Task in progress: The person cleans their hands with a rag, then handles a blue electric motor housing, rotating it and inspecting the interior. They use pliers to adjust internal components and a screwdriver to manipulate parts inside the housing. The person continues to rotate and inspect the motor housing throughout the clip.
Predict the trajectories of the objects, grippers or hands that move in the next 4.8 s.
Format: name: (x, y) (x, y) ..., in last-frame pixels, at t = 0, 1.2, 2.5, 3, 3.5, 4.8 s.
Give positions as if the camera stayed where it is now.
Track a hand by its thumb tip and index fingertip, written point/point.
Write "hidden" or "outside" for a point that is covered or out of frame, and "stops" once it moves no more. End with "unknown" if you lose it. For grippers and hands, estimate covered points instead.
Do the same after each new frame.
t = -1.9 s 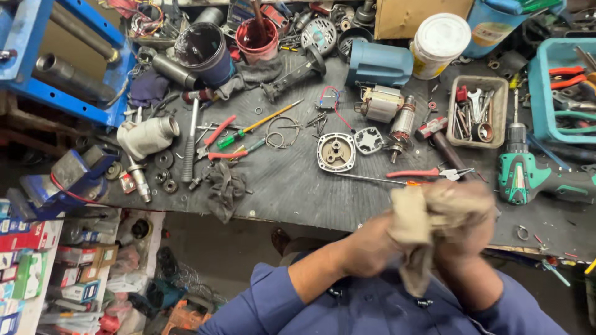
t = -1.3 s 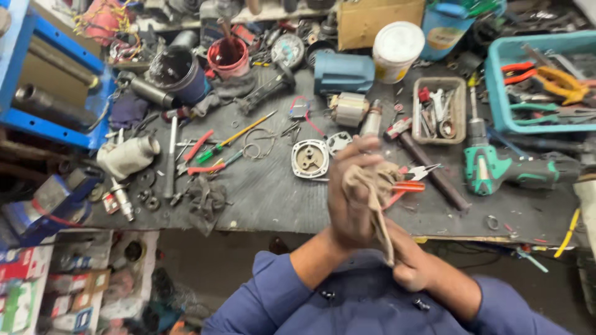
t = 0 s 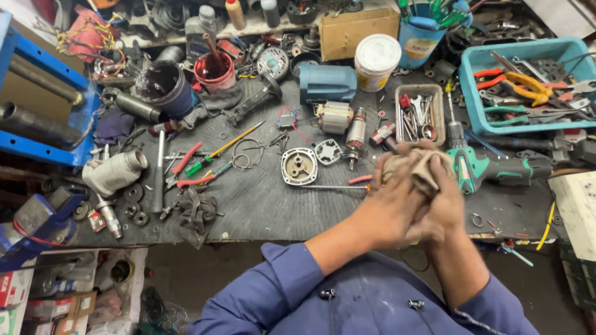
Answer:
beige cloth rag: (414, 169) (411, 219) (390, 164) (448, 148) stops
blue motor housing: (328, 84) (328, 84) (328, 84) (328, 84) (326, 62) (299, 219)
left hand: (435, 227)/(428, 169) (394, 211)/(397, 228) (385, 166)/(404, 151) (331, 114)/(319, 84) (335, 73)/(330, 64) (283, 246)/(278, 194)
right hand: (439, 160)/(425, 147) (431, 204)/(460, 173) (409, 207)/(393, 178) (481, 165)/(489, 162) (468, 181)/(478, 173) (284, 248)/(314, 190)

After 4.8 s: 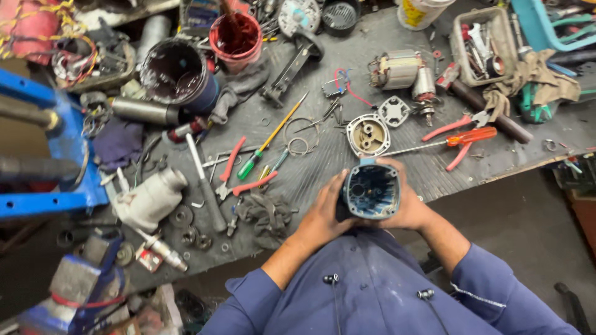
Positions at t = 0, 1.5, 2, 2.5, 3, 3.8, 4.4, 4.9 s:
blue motor housing: (372, 191) (368, 173) (370, 172) (374, 171) (374, 171) (378, 175) (366, 171) (367, 166)
metal motor stator: (396, 71) (393, 70) (416, 76) (427, 153) (439, 153) (414, 162) (395, 154) (384, 169)
left hand: (359, 222)/(343, 170) (363, 201)/(335, 158) (369, 207)/(335, 159) (371, 211)/(332, 169) (383, 200)/(358, 171) (418, 211)/(380, 143) (391, 201)/(350, 140) (381, 203)/(355, 148)
right hand: (363, 224)/(380, 156) (388, 96)/(394, 27) (412, 101)/(416, 48) (424, 183)/(434, 119) (442, 165)/(438, 118) (416, 184)/(412, 126) (395, 170)/(391, 122) (381, 192)/(380, 142)

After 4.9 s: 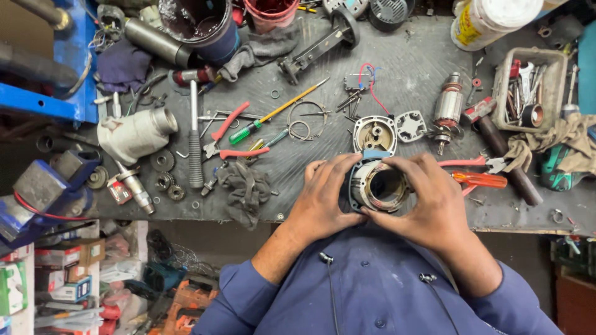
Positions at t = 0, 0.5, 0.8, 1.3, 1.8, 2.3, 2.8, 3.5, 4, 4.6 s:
blue motor housing: (365, 177) (367, 179) (368, 182) (363, 187) (374, 181) (369, 187) (362, 182) (366, 192) (363, 217) (359, 218)
metal motor stator: (380, 186) (382, 190) (385, 195) (372, 204) (386, 197) (354, 196) (364, 204) (370, 220) (367, 257) (360, 260)
left hand: (365, 219)/(358, 155) (364, 217)/(359, 158) (366, 223)/(360, 160) (360, 227)/(354, 172) (378, 251)/(374, 169) (364, 225)/(362, 162) (372, 231)/(377, 178) (369, 230)/(359, 180) (361, 283)/(348, 190) (359, 202)/(355, 191)
right hand: (368, 208)/(386, 158) (374, 214)/(392, 167) (375, 216)/(394, 169) (358, 223)/(381, 184) (380, 257)/(416, 160) (347, 226)/(368, 157) (347, 231)/(371, 166) (376, 242)/(379, 162) (376, 279)/(372, 189) (363, 280)/(369, 191)

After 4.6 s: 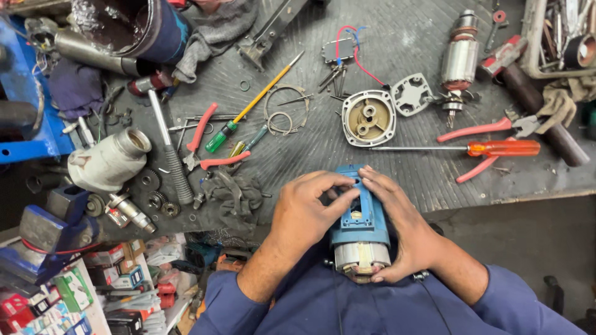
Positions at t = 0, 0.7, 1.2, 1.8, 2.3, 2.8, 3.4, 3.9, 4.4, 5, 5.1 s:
blue motor housing: (359, 209) (370, 211) (356, 207) (365, 210) (358, 179) (358, 168) (354, 163) (364, 166) (367, 181) (357, 165) (358, 165)
metal motor stator: (361, 260) (363, 254) (361, 251) (370, 251) (365, 218) (376, 175) (373, 170) (370, 177) (368, 186) stops
left hand: (355, 195)/(349, 181) (355, 209)/(358, 177) (342, 189)/(340, 150) (358, 181)/(366, 158) (353, 213)/(345, 145) (371, 215)/(344, 132) (375, 190)/(355, 130) (355, 194)/(344, 130) (367, 217)/(360, 155) (357, 211)/(336, 135) (358, 208)/(336, 131)
right hand: (369, 276)/(366, 179) (367, 267)/(366, 173) (371, 262)/(362, 172) (376, 258)/(366, 172) (380, 222)/(368, 145) (355, 211)/(378, 143) (353, 196)/(364, 142) (400, 214)/(390, 124) (386, 196)/(366, 156) (396, 198)/(388, 117) (386, 199)/(377, 116)

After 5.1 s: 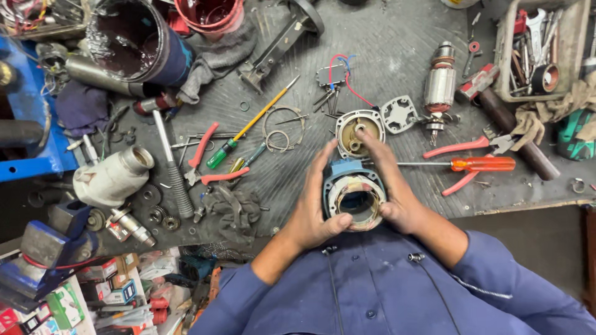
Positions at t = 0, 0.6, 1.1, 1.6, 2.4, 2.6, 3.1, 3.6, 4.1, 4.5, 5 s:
blue motor housing: (349, 181) (324, 215) (330, 204) (328, 207) (337, 201) (340, 205) (345, 208) (341, 207) (331, 204) (333, 206) (346, 207)
metal motor stator: (356, 203) (286, 240) (290, 215) (292, 219) hidden hidden hidden hidden (287, 211) (290, 212) (316, 215)
left hand: (350, 222)/(329, 150) (270, 230)/(295, 191) (284, 203)/(307, 177) (301, 215)/(314, 187) (326, 225)/(322, 209) (330, 233)/(324, 215) (325, 225)/(316, 220) (317, 220)/(324, 210) (273, 201)/(310, 185) (284, 198)/(319, 190) (332, 184)/(342, 176)
right hand: (376, 212)/(366, 136) (345, 235)/(330, 176) (354, 219)/(349, 192) (355, 212)/(358, 200) (354, 224)/(352, 181) (356, 227)/(353, 186) (356, 233)/(354, 200) (355, 229)/(354, 189) (345, 228)/(340, 179) (347, 228)/(339, 187) (351, 226)/(351, 181)

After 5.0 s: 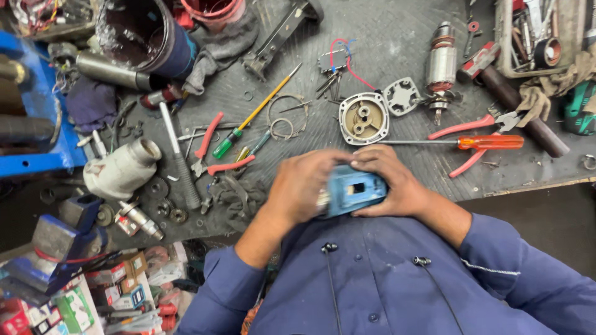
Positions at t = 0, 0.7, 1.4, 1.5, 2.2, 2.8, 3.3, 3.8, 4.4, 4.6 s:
blue motor housing: (352, 190) (381, 194) (396, 191) (395, 193) (375, 199) (375, 201) (366, 193) (373, 206) (361, 190) (360, 190)
metal motor stator: (322, 199) (363, 197) (381, 199) (380, 200) (381, 205) (380, 207) (385, 195) (398, 209) (389, 200) (385, 200)
red-headed mallet with steel handle: (173, 141) (173, 141) (173, 141) (173, 141) (173, 141) (173, 141) (173, 141) (173, 141) (173, 141) (172, 127)
left hand: (337, 161)/(347, 157) (364, 251)/(350, 146) (398, 228)/(392, 169) (394, 233)/(383, 166) (367, 235)/(362, 168) (363, 236)/(357, 169) (388, 205)/(363, 159) (382, 226)/(374, 178) (213, 136)/(208, 127) (194, 140)/(177, 126)
right hand: (358, 212)/(356, 166) (365, 227)/(377, 162) (369, 216)/(385, 158) (371, 223)/(388, 163) (378, 233)/(392, 173) (382, 236)/(387, 173) (375, 230)/(376, 162) (382, 240)/(385, 182) (368, 222)/(383, 171) (365, 219)/(381, 170)

